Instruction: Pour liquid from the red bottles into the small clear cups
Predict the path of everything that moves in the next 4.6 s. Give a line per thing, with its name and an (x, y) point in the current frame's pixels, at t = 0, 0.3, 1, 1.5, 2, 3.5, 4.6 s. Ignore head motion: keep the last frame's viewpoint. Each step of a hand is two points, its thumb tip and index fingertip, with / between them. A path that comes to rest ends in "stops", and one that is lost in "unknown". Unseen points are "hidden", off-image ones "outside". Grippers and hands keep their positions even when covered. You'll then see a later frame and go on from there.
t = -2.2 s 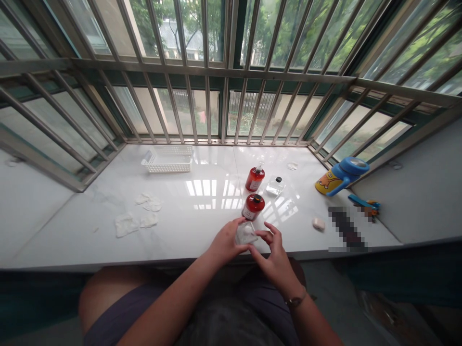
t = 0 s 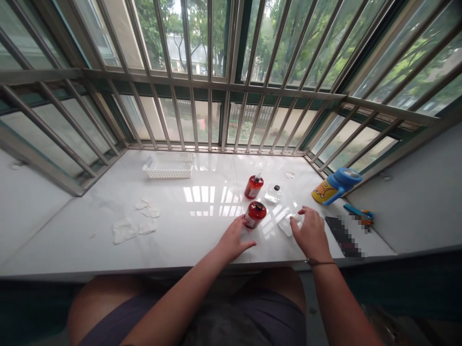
red bottle with black pump: (254, 214) (254, 214) (254, 214) (254, 214) (255, 197) (257, 188) (257, 188)
red bottle with removable white pump: (253, 186) (253, 186) (230, 190) (198, 207) (199, 214) (188, 216) (188, 216)
clear square bottle: (274, 196) (274, 196) (274, 196) (274, 196) (274, 196) (212, 226) (216, 238)
small black cap: (277, 187) (277, 187) (277, 187) (277, 187) (277, 187) (212, 216) (218, 232)
white pump with tube: (258, 176) (258, 176) (233, 179) (200, 197) (198, 207) (170, 205) (170, 205)
left hand: (255, 246)/(251, 225) (250, 250)/(250, 233) (193, 229)/(191, 221) (206, 219)/(193, 199) (208, 221)/(197, 204) (214, 233)/(210, 211) (220, 246)/(219, 220)
right hand: (292, 217)/(297, 212) (267, 194)/(276, 181) (233, 195)/(235, 183) (236, 217)/(229, 198) (258, 205)/(251, 189) (210, 219)/(209, 215) (216, 237)/(214, 231)

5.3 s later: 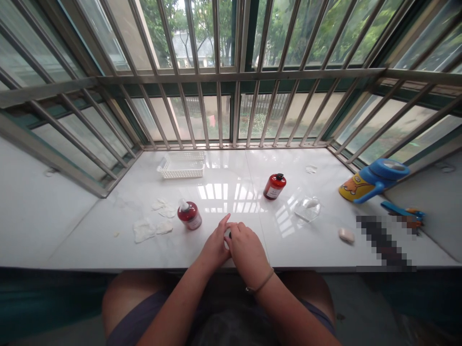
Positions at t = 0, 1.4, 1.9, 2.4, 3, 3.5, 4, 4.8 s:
small black cap: (230, 235) (286, 227) stops
white pump with tube: (183, 206) (196, 207) (196, 206) (195, 205) (194, 204) (182, 198) hidden hidden
left hand: (229, 242)/(230, 215) (202, 210)/(201, 204) (203, 210)/(192, 206) (204, 210)/(194, 206) (204, 209)/(196, 200) (189, 200)/(190, 193) unknown
right hand: (231, 237)/(228, 231) (240, 236)/(237, 231) (226, 240)/(225, 228) stops

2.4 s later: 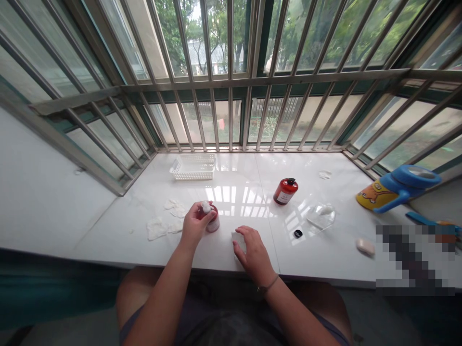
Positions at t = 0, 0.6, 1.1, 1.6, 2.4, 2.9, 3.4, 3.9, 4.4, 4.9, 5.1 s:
red bottle with removable white pump: (212, 219) (212, 219) (212, 219) (212, 219) (212, 219) (212, 219) (220, 227) (234, 243) stops
clear square bottle: (238, 241) (238, 241) (238, 241) (238, 241) (238, 241) (243, 243) (256, 245) (259, 245) (261, 247) (261, 242) (261, 241)
white pump with tube: (206, 207) (205, 206) (193, 199) hidden hidden (170, 230) stops
left hand: (214, 212)/(205, 207) (214, 211)/(206, 202) (200, 201)/(201, 195) unknown
right hand: (236, 242)/(235, 231) (236, 242)/(235, 232) (236, 242)/(235, 232) (237, 242)/(235, 232) (236, 242)/(235, 232) (239, 255)/(243, 228) (249, 255)/(258, 234) (255, 256)/(264, 232) (258, 255)/(260, 231) (260, 251)/(257, 226) (260, 249)/(254, 224)

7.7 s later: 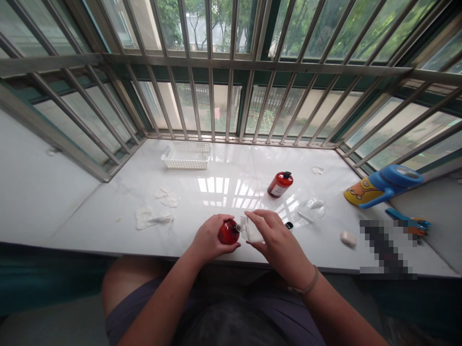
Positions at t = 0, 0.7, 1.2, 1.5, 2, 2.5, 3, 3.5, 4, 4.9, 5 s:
right hand: (255, 237)/(245, 213) (255, 238)/(244, 213) (255, 236)/(243, 212) (255, 236)/(243, 212) (255, 235)/(242, 212) (255, 235)/(242, 212) (257, 234)/(242, 212) (260, 232)/(242, 213) (260, 227)/(241, 212) stops

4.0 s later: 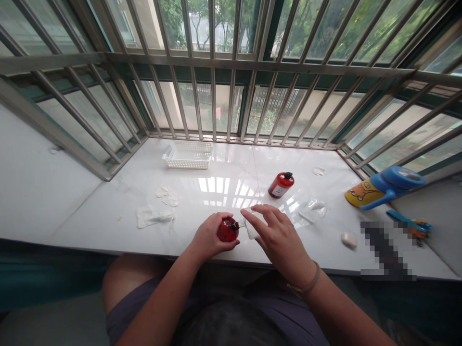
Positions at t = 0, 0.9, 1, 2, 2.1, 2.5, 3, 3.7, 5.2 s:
clear square bottle: (252, 225) (253, 224) (253, 224) (252, 221) (252, 221) (252, 219) (251, 217) (251, 217) (262, 217)
left hand: (236, 242)/(232, 218) (237, 241)/(233, 217) (237, 241)/(232, 217) (237, 241)/(232, 216) (237, 241)/(232, 216) (237, 241)/(232, 216) (236, 241)/(231, 216) (237, 240)/(231, 215) (247, 240)/(239, 215)
right hand: (261, 227)/(242, 212) (261, 226)/(242, 212) (261, 225)/(242, 212) (258, 223)/(241, 213) (257, 223)/(240, 213) (258, 223)/(240, 213) (259, 222)/(239, 213) (256, 222)/(237, 213) (255, 233)/(256, 204)

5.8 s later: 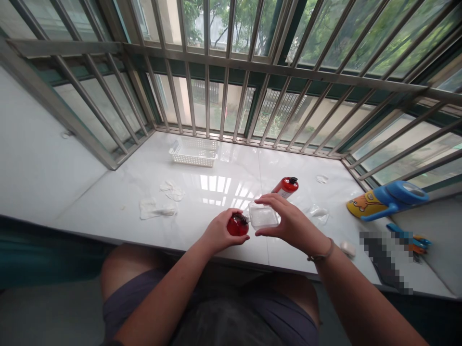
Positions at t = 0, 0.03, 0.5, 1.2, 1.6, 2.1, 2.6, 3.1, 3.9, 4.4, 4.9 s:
red bottle with removable white pump: (238, 225) (237, 225) (238, 224) (237, 225) (237, 225) (237, 225) (237, 225) (235, 225) (228, 221) stops
clear square bottle: (263, 216) (263, 216) (262, 215) (262, 214) (263, 214) (262, 214) (260, 215) (261, 223) (261, 238) stops
left hand: (248, 239)/(242, 214) (248, 239)/(242, 214) (248, 239)/(243, 214) (248, 240)/(242, 215) (248, 239)/(242, 214) (248, 239)/(242, 214) (248, 239)/(242, 214) (246, 239)/(240, 214) (236, 240)/(223, 204) (173, 211)/(179, 203) (216, 225)/(213, 211)
right hand: (257, 231)/(256, 204) (257, 231)/(255, 204) (257, 230)/(254, 204) (258, 229)/(253, 203) (260, 229)/(253, 203) (260, 229)/(250, 204) (259, 229)/(248, 205) (255, 232)/(260, 205) (259, 247)/(267, 229) (265, 250)/(275, 229) (288, 230)/(290, 225)

